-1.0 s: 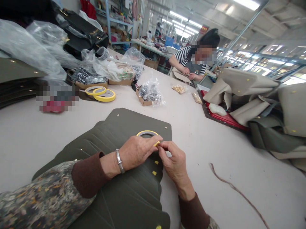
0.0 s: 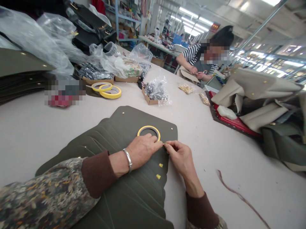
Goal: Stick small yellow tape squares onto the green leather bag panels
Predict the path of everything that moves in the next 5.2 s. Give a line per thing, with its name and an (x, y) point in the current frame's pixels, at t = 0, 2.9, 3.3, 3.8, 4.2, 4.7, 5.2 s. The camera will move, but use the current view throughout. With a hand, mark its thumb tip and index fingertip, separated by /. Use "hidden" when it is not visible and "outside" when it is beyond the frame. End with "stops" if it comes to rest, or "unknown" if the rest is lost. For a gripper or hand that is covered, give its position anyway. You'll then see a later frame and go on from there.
yellow tape roll: (149, 135) (154, 114) (143, 126) (146, 129) (144, 125) (158, 130) (158, 137)
green leather bag panel: (140, 130) (140, 130) (139, 134) (136, 135) (130, 136) (131, 143) (131, 143)
small yellow tape square: (164, 144) (182, 151) (182, 151) (182, 151) hidden hidden hidden
left hand: (155, 147)/(155, 149) (159, 129)/(157, 126) (150, 135)/(151, 137) (154, 139)/(153, 141) (152, 134)/(154, 134) (166, 140)/(172, 133) (167, 150)/(171, 141)
right hand: (166, 144)/(164, 147) (223, 143)/(223, 127) (180, 145)/(177, 137) (174, 145)/(174, 136) (161, 152)/(157, 147) (170, 153)/(166, 150) (174, 152)/(169, 150)

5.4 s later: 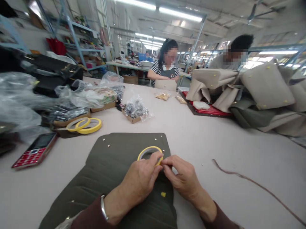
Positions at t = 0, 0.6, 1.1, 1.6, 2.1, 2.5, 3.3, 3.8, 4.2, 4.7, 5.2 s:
yellow tape roll: (150, 157) (138, 160) (137, 160) (137, 161) (136, 162) (136, 161) (140, 159) (139, 157) (126, 155) stops
small yellow tape square: hidden (153, 162) (158, 170) (155, 170) (157, 171) (155, 171) hidden hidden hidden hidden hidden
small yellow tape square: hidden hidden hidden hidden hidden hidden hidden (152, 163) (159, 161) (154, 165) (154, 166)
left hand: (151, 167)/(155, 158) (149, 165)/(150, 169) (145, 171)/(148, 175) (145, 173)/(148, 176) (145, 173)/(147, 175) (146, 172)/(148, 176) (149, 168)/(152, 158) (148, 165)/(149, 172) (136, 163)/(138, 166) (136, 165)/(138, 168) (135, 165)/(138, 167)
right hand: (158, 165)/(153, 168) (158, 164)/(153, 167) (160, 169)/(158, 171) (159, 171)/(156, 171) (161, 170)/(159, 173) (158, 172)/(156, 176) (156, 166)/(150, 166) (155, 164)/(154, 166) (159, 159)/(160, 162) (156, 166)/(154, 169) (156, 166)/(155, 170)

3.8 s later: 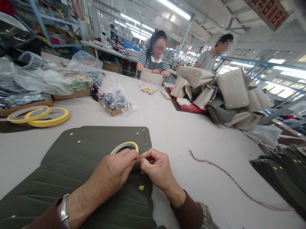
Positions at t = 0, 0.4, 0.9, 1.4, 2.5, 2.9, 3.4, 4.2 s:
yellow tape roll: (125, 152) (111, 150) (110, 150) (110, 151) (119, 149) (116, 148) (117, 147) (112, 148)
small yellow tape square: (140, 158) (146, 155) (140, 159) (140, 160) (138, 168) (137, 171) stops
small yellow tape square: hidden hidden hidden hidden (130, 153) (136, 151) (134, 151) (136, 161)
left hand: (135, 160)/(136, 167) (122, 158)/(124, 161) (121, 160)/(124, 163) (120, 160)/(124, 162) (129, 154)/(130, 157) (127, 154)/(129, 156) (126, 157)/(128, 158) (126, 155)/(126, 159)
right hand: (143, 158)/(141, 160) (146, 154)/(148, 156) (144, 160)/(141, 163) (144, 160)/(142, 164) (137, 155)/(132, 157) (140, 149)/(140, 151) (139, 151)/(136, 153) (140, 146)/(139, 146)

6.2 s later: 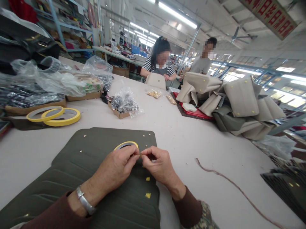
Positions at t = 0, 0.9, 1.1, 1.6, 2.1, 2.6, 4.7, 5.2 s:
yellow tape roll: (126, 151) (129, 152) (128, 153) (129, 150) (122, 148) (121, 150) (115, 146) hidden
small yellow tape square: hidden hidden (142, 156) (143, 154) (146, 146) (145, 145) hidden hidden
left hand: (137, 155)/(135, 161) (138, 158)/(139, 163) (137, 158)/(138, 164) (139, 159)/(140, 165) (130, 158)/(134, 160) (128, 159)/(133, 162) (128, 152)/(129, 156) unknown
right hand: (145, 156)/(141, 157) (146, 158)/(141, 157) (146, 158)/(142, 159) (146, 153)/(146, 156) (148, 145)/(147, 150) (147, 146)/(146, 150) (145, 145)/(144, 138) unknown

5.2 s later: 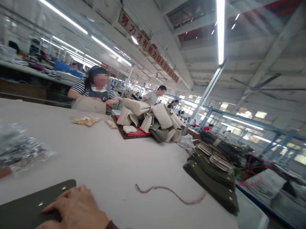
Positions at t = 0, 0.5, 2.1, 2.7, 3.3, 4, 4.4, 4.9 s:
green leather bag panel: outside (19, 209) outside stops

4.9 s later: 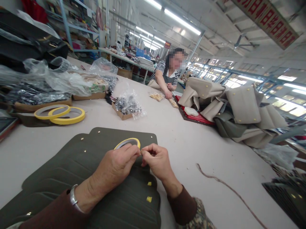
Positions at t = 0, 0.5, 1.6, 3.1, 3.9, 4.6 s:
left hand: (135, 154)/(137, 159) (133, 157)/(133, 160) (135, 154)/(142, 143) (133, 157)/(133, 161) (132, 158)/(133, 162) (138, 156)/(142, 153)
right hand: (144, 152)/(143, 154) (145, 150)/(144, 153) (145, 152)/(140, 149) (153, 151)/(153, 153) (154, 152)/(152, 155) (149, 153)/(145, 150)

